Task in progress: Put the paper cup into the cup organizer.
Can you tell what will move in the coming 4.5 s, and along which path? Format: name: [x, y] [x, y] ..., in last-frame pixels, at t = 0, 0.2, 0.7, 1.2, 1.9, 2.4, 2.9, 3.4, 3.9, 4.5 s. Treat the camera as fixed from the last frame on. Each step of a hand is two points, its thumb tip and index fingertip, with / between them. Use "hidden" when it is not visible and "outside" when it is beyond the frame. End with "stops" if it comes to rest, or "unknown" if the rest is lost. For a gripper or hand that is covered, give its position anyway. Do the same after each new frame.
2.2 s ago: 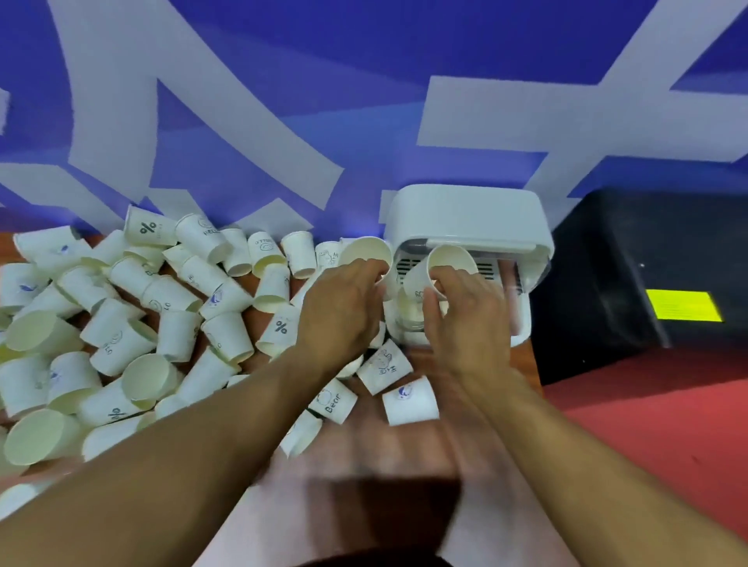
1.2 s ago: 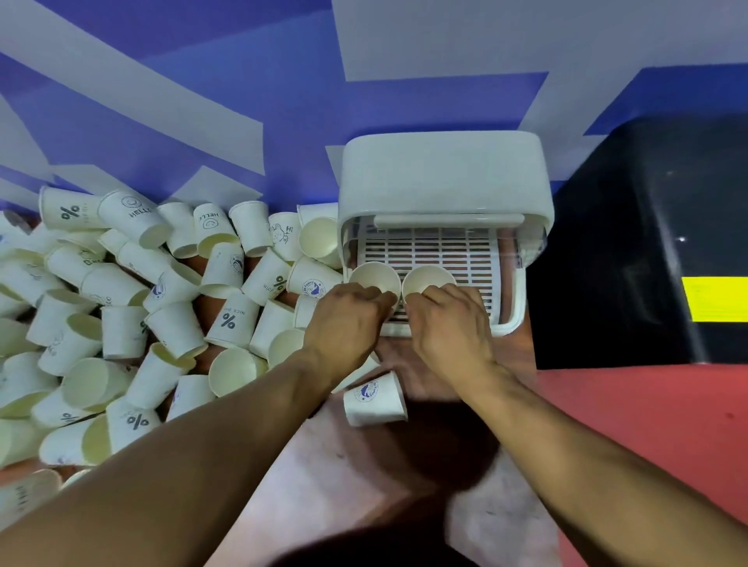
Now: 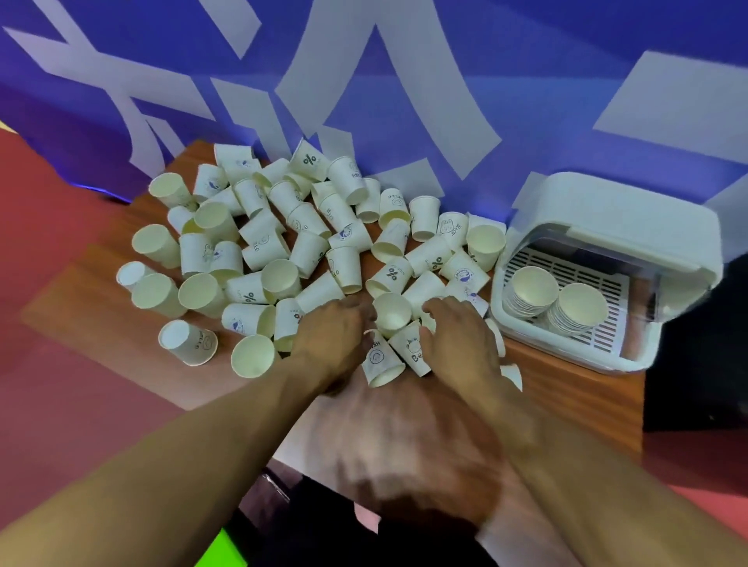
white paper cup: [392, 312] [392, 312] [391, 301] [414, 272] [562, 260] [547, 277] [536, 284] stops
white paper cup: [437, 312] [437, 312] [439, 313] [458, 286] [633, 276] [593, 295] [578, 302] stops
paper cup with smiley print: [381, 362] [381, 362] [381, 362] [381, 362] [381, 362] [381, 362] [381, 362] [381, 362] [381, 362] [383, 343]
left hand: [374, 327]/[375, 317] [382, 323]/[385, 312] [374, 314]/[382, 317] [405, 295]/[399, 291] [551, 287]/[548, 287] [539, 300]/[534, 301] [517, 308]/[529, 304] [530, 326]/[539, 313] [412, 383]/[412, 369] [323, 380]/[322, 367]
right hand: [425, 329]/[426, 311] [438, 333]/[437, 314] [446, 339]/[435, 327] [451, 315]/[449, 306] [626, 298]/[623, 294] [591, 319]/[588, 318] [577, 330]/[574, 333] [553, 318]/[553, 310] [439, 358]/[440, 340] [394, 351]/[403, 355]

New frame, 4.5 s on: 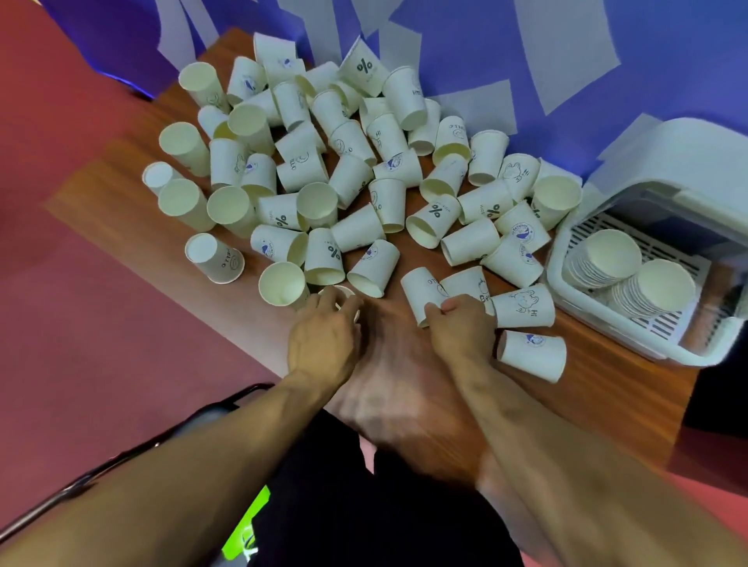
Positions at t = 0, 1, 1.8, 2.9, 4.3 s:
white paper cup: [341, 300] [585, 234] [621, 251] stops
paper cup with smiley print: [424, 293] [698, 259] [678, 278] [671, 286] [671, 286]
left hand: [355, 321]/[355, 307] [579, 272]/[585, 258] [601, 282]/[613, 280] [514, 249]/[509, 221] [245, 111]/[248, 104]
right hand: [434, 303]/[442, 310] [681, 285]/[699, 259] [646, 293]/[639, 285] [531, 253]/[542, 222] [293, 83]/[303, 61]

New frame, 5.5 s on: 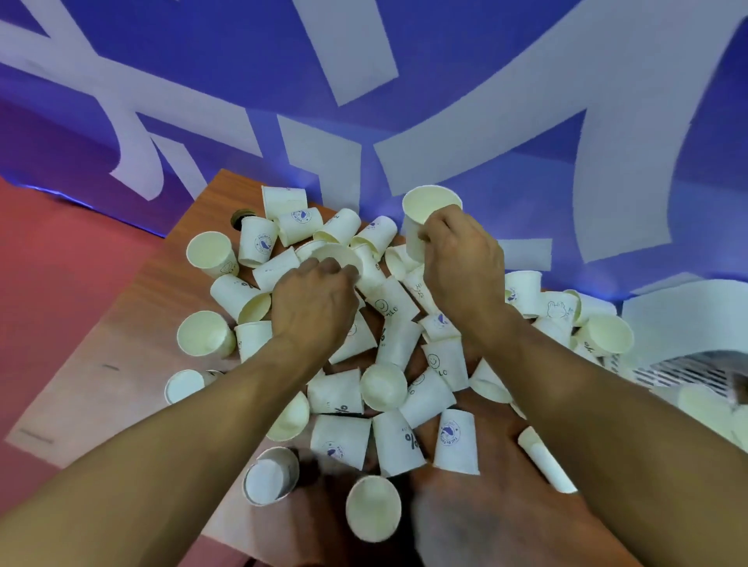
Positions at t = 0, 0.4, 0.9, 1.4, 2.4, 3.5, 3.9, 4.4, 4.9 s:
white paper cup: [337, 261] [484, 275] outside outside [684, 401] [712, 408] stops
paper cup with percent sign: [428, 215] [595, 260] outside outside outside outside stops
paper cup with smiley print: [394, 300] [394, 300] [394, 300] [394, 300] [394, 300] [394, 300] [398, 301] [403, 301] [409, 301]
left hand: [342, 294]/[343, 286] [503, 320]/[502, 305] outside outside [680, 439]/[702, 436] [616, 419]/[600, 391] [478, 330]/[463, 313] [410, 285]/[397, 269] [409, 282]/[403, 274]
right hand: [440, 245]/[434, 236] [621, 316]/[619, 294] outside outside outside/[746, 452] [659, 438]/[661, 414] [519, 326]/[523, 299] [440, 262]/[441, 228] [456, 250]/[452, 232]

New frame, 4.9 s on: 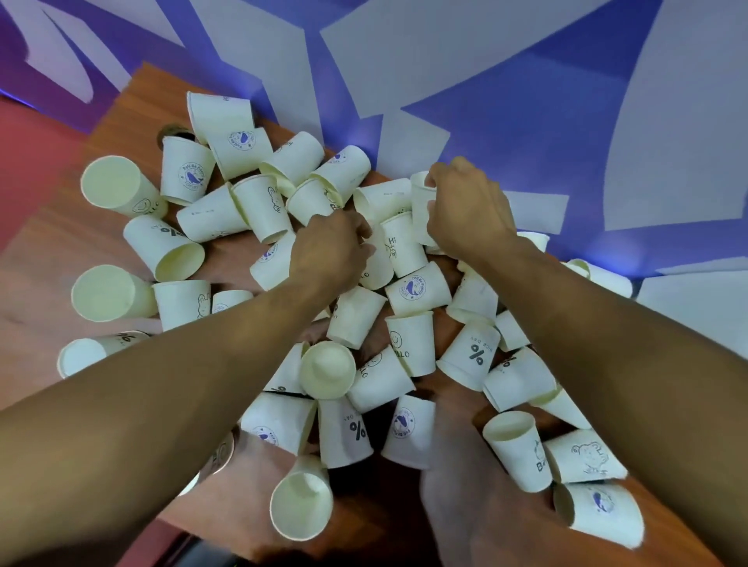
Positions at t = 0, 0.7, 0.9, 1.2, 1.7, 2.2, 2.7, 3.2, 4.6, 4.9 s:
paper cup with smiley print: [374, 264] [540, 296] [675, 372] outside outside [743, 435] [727, 434] outside stops
paper cup with HELLO print: [425, 210] [635, 282] outside outside outside outside outside outside stops
paper cup with animal drawing: [584, 456] [584, 456] [584, 456] [584, 456] [584, 456] [584, 456] [584, 456] [584, 456] [632, 486] [705, 494]
paper cup with blue logo: [600, 512] [600, 512] [600, 512] [600, 512] [600, 512] [600, 512] [600, 512] [600, 512] [638, 546] outside
left hand: [372, 243]/[366, 231] [569, 326]/[558, 294] [712, 413]/[689, 393] outside outside outside [740, 460]/[713, 453] [667, 509]/[676, 478] [649, 506]/[648, 485] [723, 546]/[716, 522]
right hand: [436, 204]/[435, 178] [672, 333]/[664, 332] outside outside outside outside outside outside [658, 558]/[660, 533] outside

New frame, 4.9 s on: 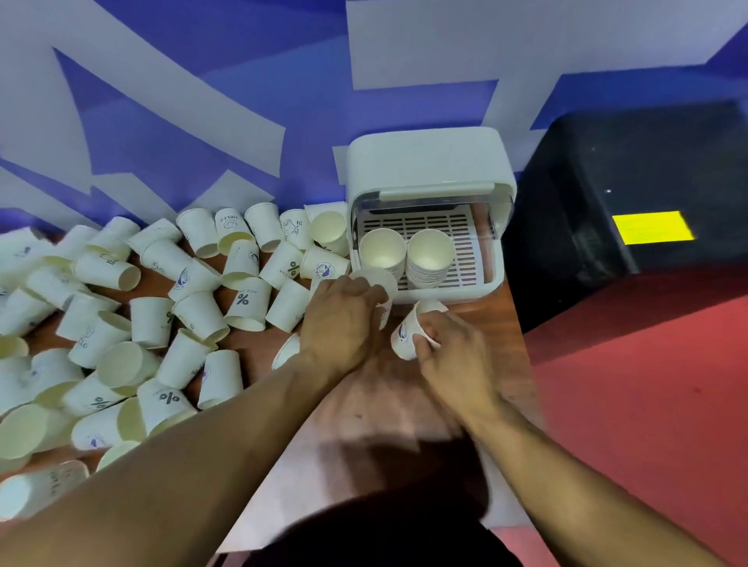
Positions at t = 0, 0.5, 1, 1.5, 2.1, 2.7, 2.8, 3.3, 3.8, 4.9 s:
paper cup with animal drawing: [376, 289] [367, 230] [383, 248] stops
paper cup with blue logo: [416, 330] [446, 233] [430, 242] stops
paper cup with blue logo: [221, 379] [221, 379] [221, 379] [221, 379] [221, 379] [236, 378] [238, 378] [250, 384] [278, 364] [339, 303]
paper cup with Deer print: [319, 356] [319, 356] [319, 356] [319, 356] [319, 356] [293, 360] [295, 362] [304, 371] [313, 337] [375, 279]
left hand: [378, 309]/[378, 299] [377, 261]/[377, 253] [382, 271]/[387, 270] [385, 268]/[392, 262] [288, 342]/[286, 320] [214, 379]/[228, 342] [220, 380]/[228, 343] [234, 409]/[247, 349] [266, 336]/[263, 340] [338, 322]/[339, 321]
right hand: [420, 338]/[419, 327] [440, 253]/[437, 241] [418, 255]/[418, 257] [414, 265]/[415, 254] [354, 324]/[350, 299] [285, 359]/[268, 328] [290, 362]/[277, 333] [286, 364]/[289, 338] [297, 349]/[305, 337] [355, 322]/[355, 307]

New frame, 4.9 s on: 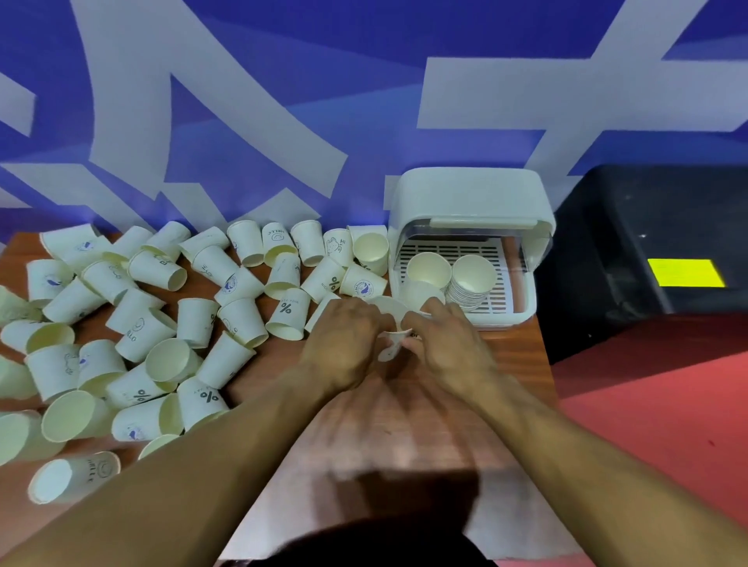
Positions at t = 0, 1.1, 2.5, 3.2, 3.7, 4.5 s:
paper cup with blue logo: [388, 318] [432, 249] [426, 271] stops
paper cup with Deer print: [421, 299] [478, 256] [471, 272] stops
white paper cup: [159, 445] [159, 445] [159, 445] [171, 448] [180, 449] [203, 412]
paper cup with percent sign: [201, 402] [201, 402] [201, 402] [201, 402] [201, 402] [240, 359]
left hand: [392, 335]/[389, 334] [442, 265]/[432, 276] [358, 326]/[356, 309] [171, 447]/[169, 429] [166, 466]/[162, 471] [197, 450]/[193, 448]
right hand: [405, 337]/[403, 323] [480, 284]/[476, 281] [374, 324]/[371, 304] [197, 419]/[197, 398] [199, 442]/[184, 428] [256, 385]/[252, 379]

